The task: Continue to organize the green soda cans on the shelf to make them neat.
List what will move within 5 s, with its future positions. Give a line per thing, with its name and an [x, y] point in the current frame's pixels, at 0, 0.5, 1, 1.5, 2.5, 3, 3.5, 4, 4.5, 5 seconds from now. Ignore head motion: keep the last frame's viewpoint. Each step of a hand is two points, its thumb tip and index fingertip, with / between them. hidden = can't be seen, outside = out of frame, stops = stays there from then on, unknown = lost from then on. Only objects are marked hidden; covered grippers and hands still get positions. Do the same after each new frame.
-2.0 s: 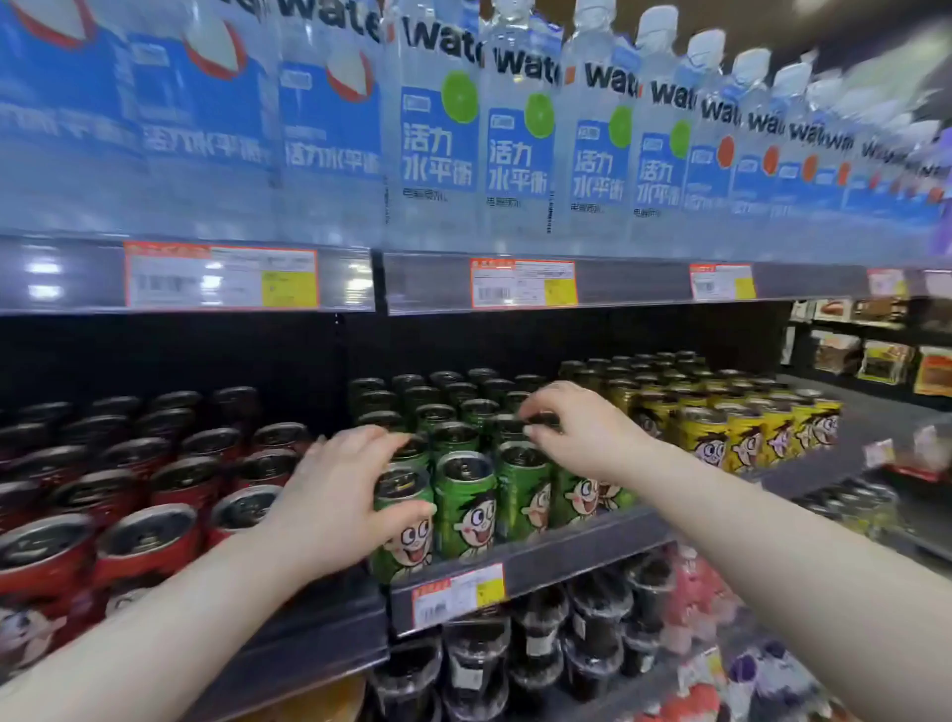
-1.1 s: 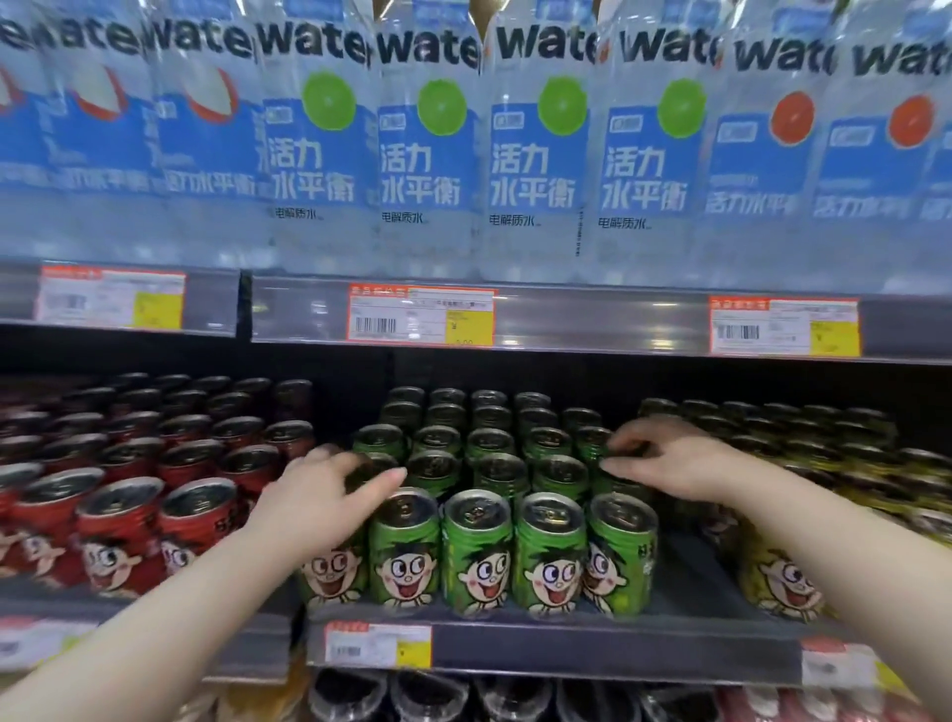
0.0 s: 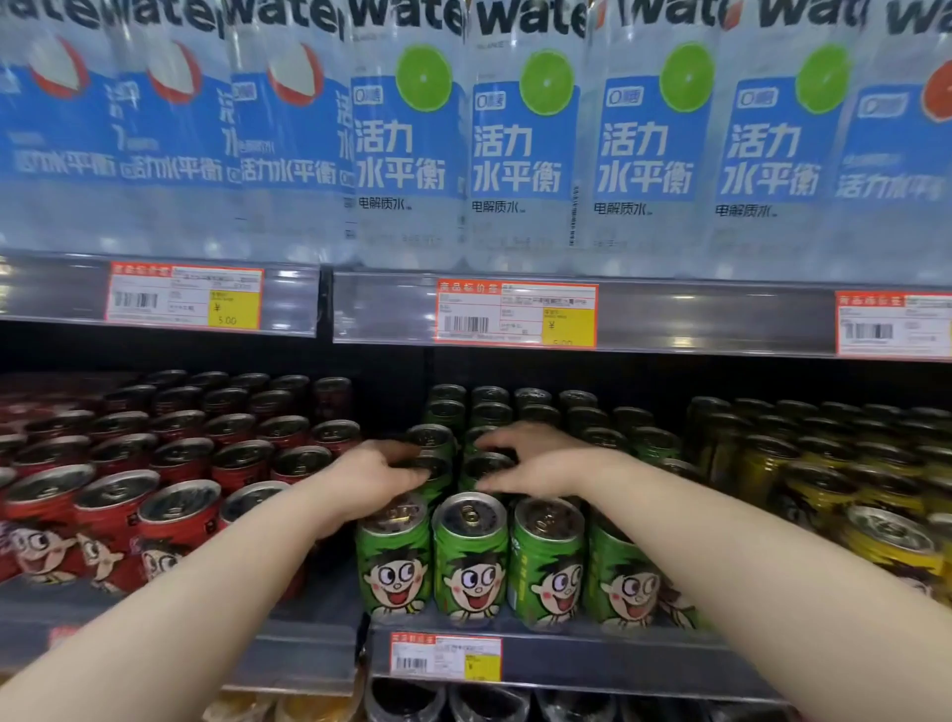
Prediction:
green soda can: [394, 557] [393, 554] [403, 551] [406, 554] [418, 568] [422, 551] [408, 552] [417, 554] stops
green soda can: [684, 592] [684, 592] [705, 570] [707, 567] [716, 564] stops
left hand: [432, 469]/[430, 451] [396, 470]/[417, 481] [397, 484]/[407, 466] [412, 443]/[409, 446] [483, 576]/[463, 461] [466, 580]/[434, 458] [421, 584]/[414, 480] [432, 450]/[397, 425] [430, 437]/[414, 435] [428, 419]/[418, 413]
right hand: [476, 477]/[470, 440] [630, 463]/[623, 445] [653, 505]/[642, 475] [689, 578]/[653, 486] [530, 578]/[508, 481] [502, 570]/[497, 472] [478, 574]/[457, 481] [556, 470]/[560, 432] [570, 488]/[574, 453] [571, 488]/[575, 453]

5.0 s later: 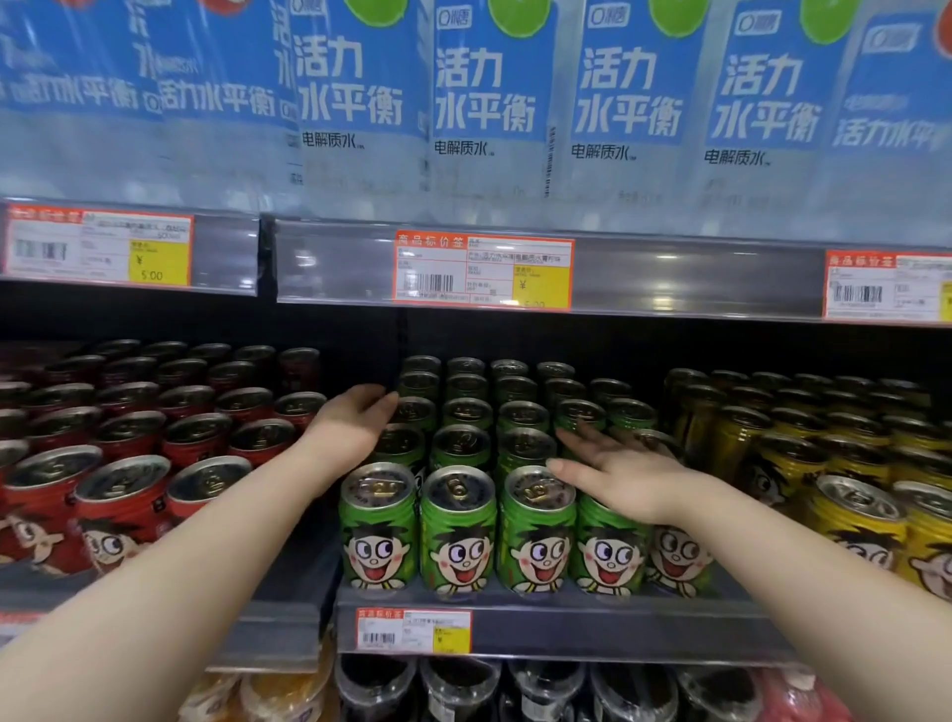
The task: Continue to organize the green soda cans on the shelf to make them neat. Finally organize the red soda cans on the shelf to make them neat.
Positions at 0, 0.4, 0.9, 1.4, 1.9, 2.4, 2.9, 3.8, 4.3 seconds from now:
green soda can: [458, 530] [458, 531] [456, 529] [459, 552] [464, 539] stops
green soda can: [681, 546] [681, 546] [681, 546] [690, 541] [696, 518] [696, 518] [696, 518] hidden hidden
red soda can: [123, 514] [123, 514] [123, 514] [123, 514] [123, 514] [123, 514] [123, 514] [123, 514] [5, 549]
red soda can: [208, 496] [208, 496] [208, 496] [208, 496] [208, 496] [208, 496] [208, 496] [189, 525] [157, 525]
left hand: [398, 390]/[389, 385] [459, 544]/[473, 448] [496, 544]/[478, 451] [551, 543]/[567, 460] [520, 548]/[517, 451] [419, 548]/[431, 443] [405, 553]/[411, 448] outside/[23, 436] outside/[9, 451]
right hand: [546, 462]/[551, 426] [517, 468]/[512, 431] [595, 498]/[589, 436] [680, 548]/[639, 468] [543, 542]/[530, 458] [440, 552]/[426, 453] [426, 555]/[420, 464] [117, 594]/[111, 470] [23, 526]/[97, 459]

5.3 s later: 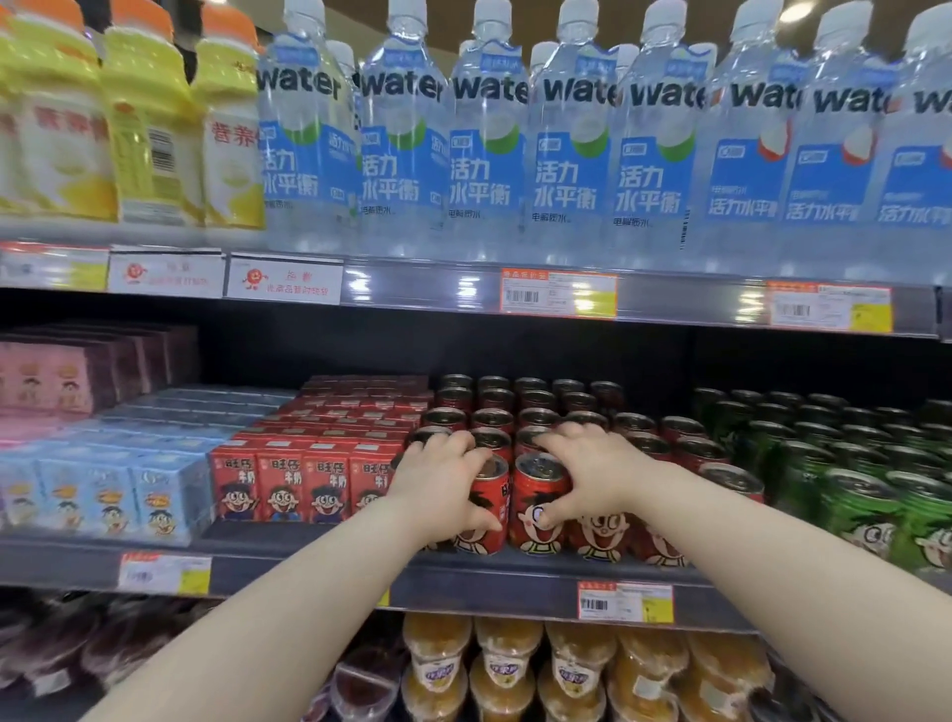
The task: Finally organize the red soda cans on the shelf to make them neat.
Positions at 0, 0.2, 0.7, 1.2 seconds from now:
left hand: [506, 519]/[494, 437] [461, 509]/[455, 425] [425, 511]/[441, 440] [440, 511]/[440, 438]
right hand: [534, 515]/[529, 429] [510, 515]/[507, 437] [469, 509]/[464, 437] [476, 510]/[469, 438]

